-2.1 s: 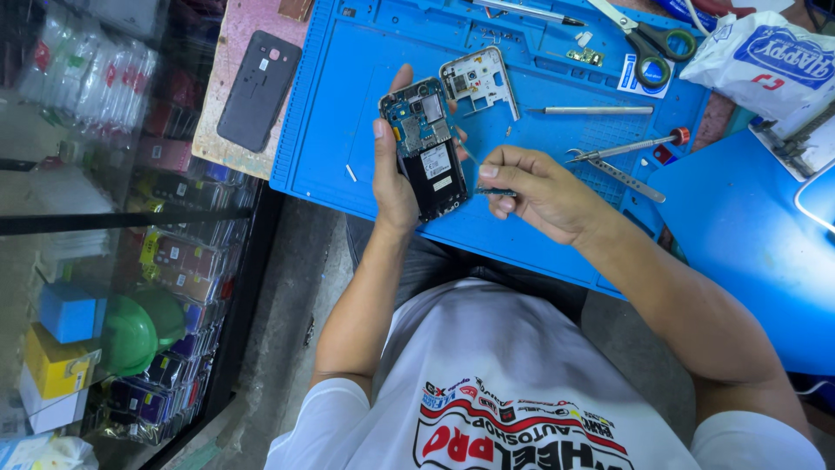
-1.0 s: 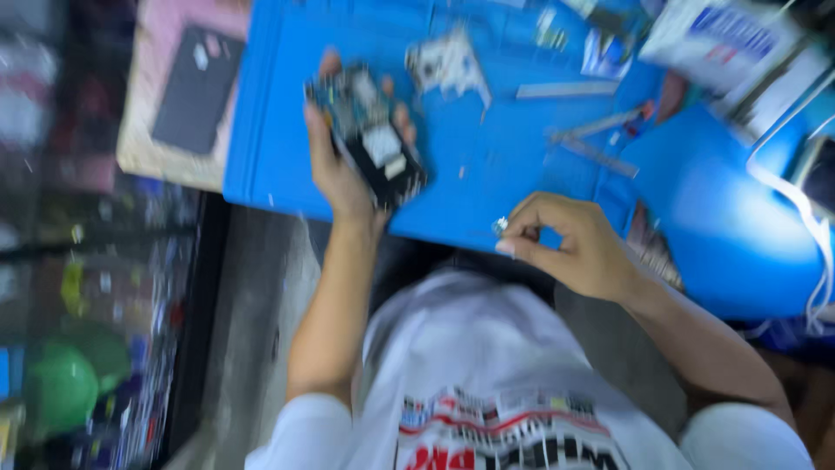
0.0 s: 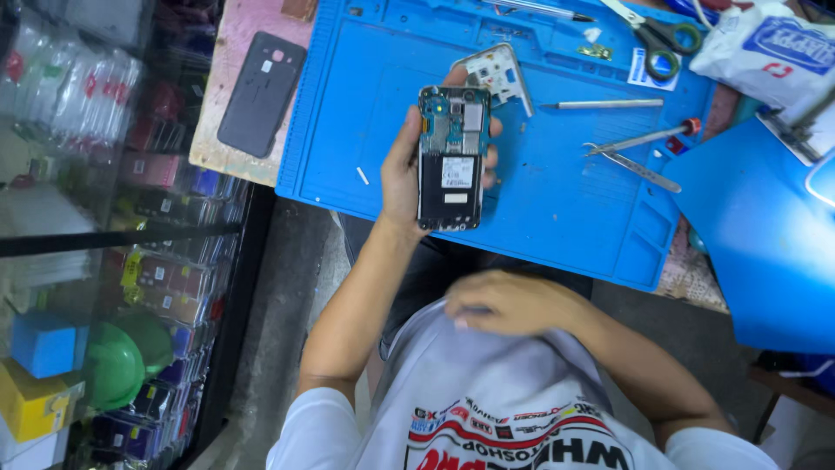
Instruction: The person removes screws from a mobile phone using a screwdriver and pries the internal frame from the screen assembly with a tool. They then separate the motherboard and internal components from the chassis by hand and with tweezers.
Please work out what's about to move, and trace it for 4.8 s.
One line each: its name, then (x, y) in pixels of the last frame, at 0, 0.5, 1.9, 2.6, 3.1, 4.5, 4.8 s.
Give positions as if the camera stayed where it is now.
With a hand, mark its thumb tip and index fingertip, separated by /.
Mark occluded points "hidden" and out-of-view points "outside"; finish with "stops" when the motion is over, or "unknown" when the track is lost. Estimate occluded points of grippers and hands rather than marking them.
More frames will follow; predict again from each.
opened phone chassis: (451, 158) (519, 223) (509, 222) (439, 254) (445, 254) (454, 254) (452, 253)
teal phone motherboard: (453, 124) (532, 196) (521, 194) (443, 223) (447, 221) (456, 224) (455, 224)
red-capped screwdriver: (646, 138) (646, 138) (646, 138) (631, 140) (633, 145) (507, 218) (504, 218)
left hand: (408, 108)/(459, 69) (499, 169)/(548, 151) (481, 164)/(538, 164) (400, 205)/(470, 207) (406, 203)/(473, 203) (414, 211)/(467, 195) (413, 212)/(464, 195)
right hand: (458, 316)/(456, 302) (529, 227)/(567, 164) (520, 241)/(554, 159) (652, 111)/(648, 92) (641, 154)/(649, 137) (495, 222)/(523, 205) (494, 223)/(522, 203)

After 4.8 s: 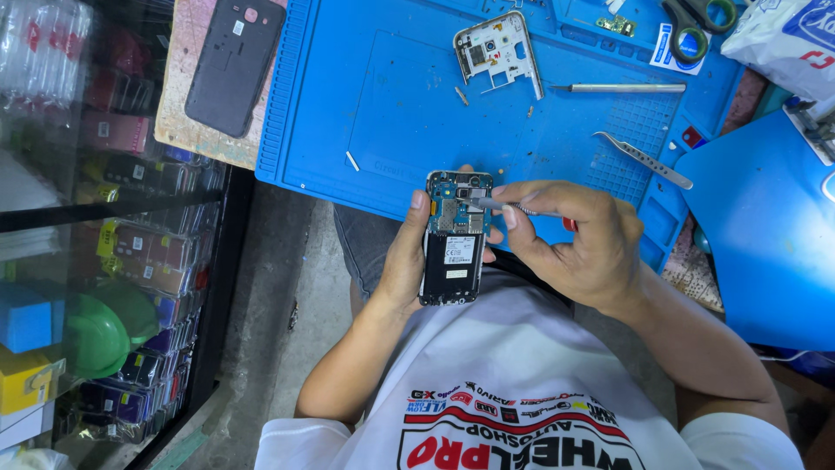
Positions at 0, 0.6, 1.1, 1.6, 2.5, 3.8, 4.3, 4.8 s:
opened phone chassis: (455, 238) (456, 239) (455, 239) (454, 237) (454, 239) (496, 75) (507, 111) (516, 152)
teal phone motherboard: (459, 205) (459, 207) (456, 206) (456, 205) (454, 204) hidden (537, 58) (634, 121)
red-capped screwdriver: (518, 206) (515, 209) (514, 219) (515, 211) (516, 216) (760, 137) (742, 103) (742, 103)
left hand: (414, 192)/(471, 173) (414, 194)/(469, 173) (413, 192)/(466, 171) (412, 193)/(466, 171) (416, 193)/(461, 166) (531, 89)/(523, 15) (506, 36)/(551, 12) (494, 80)/(556, 90)
right hand: (506, 212)/(541, 193) (504, 213)/(540, 198) (500, 224)/(536, 212) (504, 214)/(540, 202) (507, 211)/(512, 161) (653, 100)/(691, 101) (628, 116)/(678, 66) (607, 166)/(660, 77)

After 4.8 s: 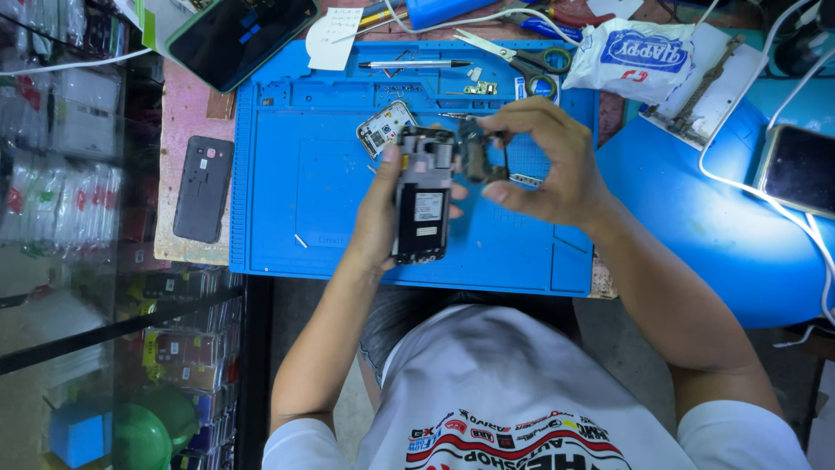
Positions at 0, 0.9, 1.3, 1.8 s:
opened phone chassis: (423, 196) (331, 238) (361, 248) (375, 352)
silver phone inner frame: (386, 129) (408, 107) (384, 188) (369, 339)
left hand: (384, 149)/(443, 148) (248, 241)/(323, 184) (279, 258)/(351, 205) (354, 332)/(374, 315)
right hand: (477, 187)/(485, 121) (406, 146)/(443, 87) (385, 230)/(406, 140) (387, 365)/(382, 306)

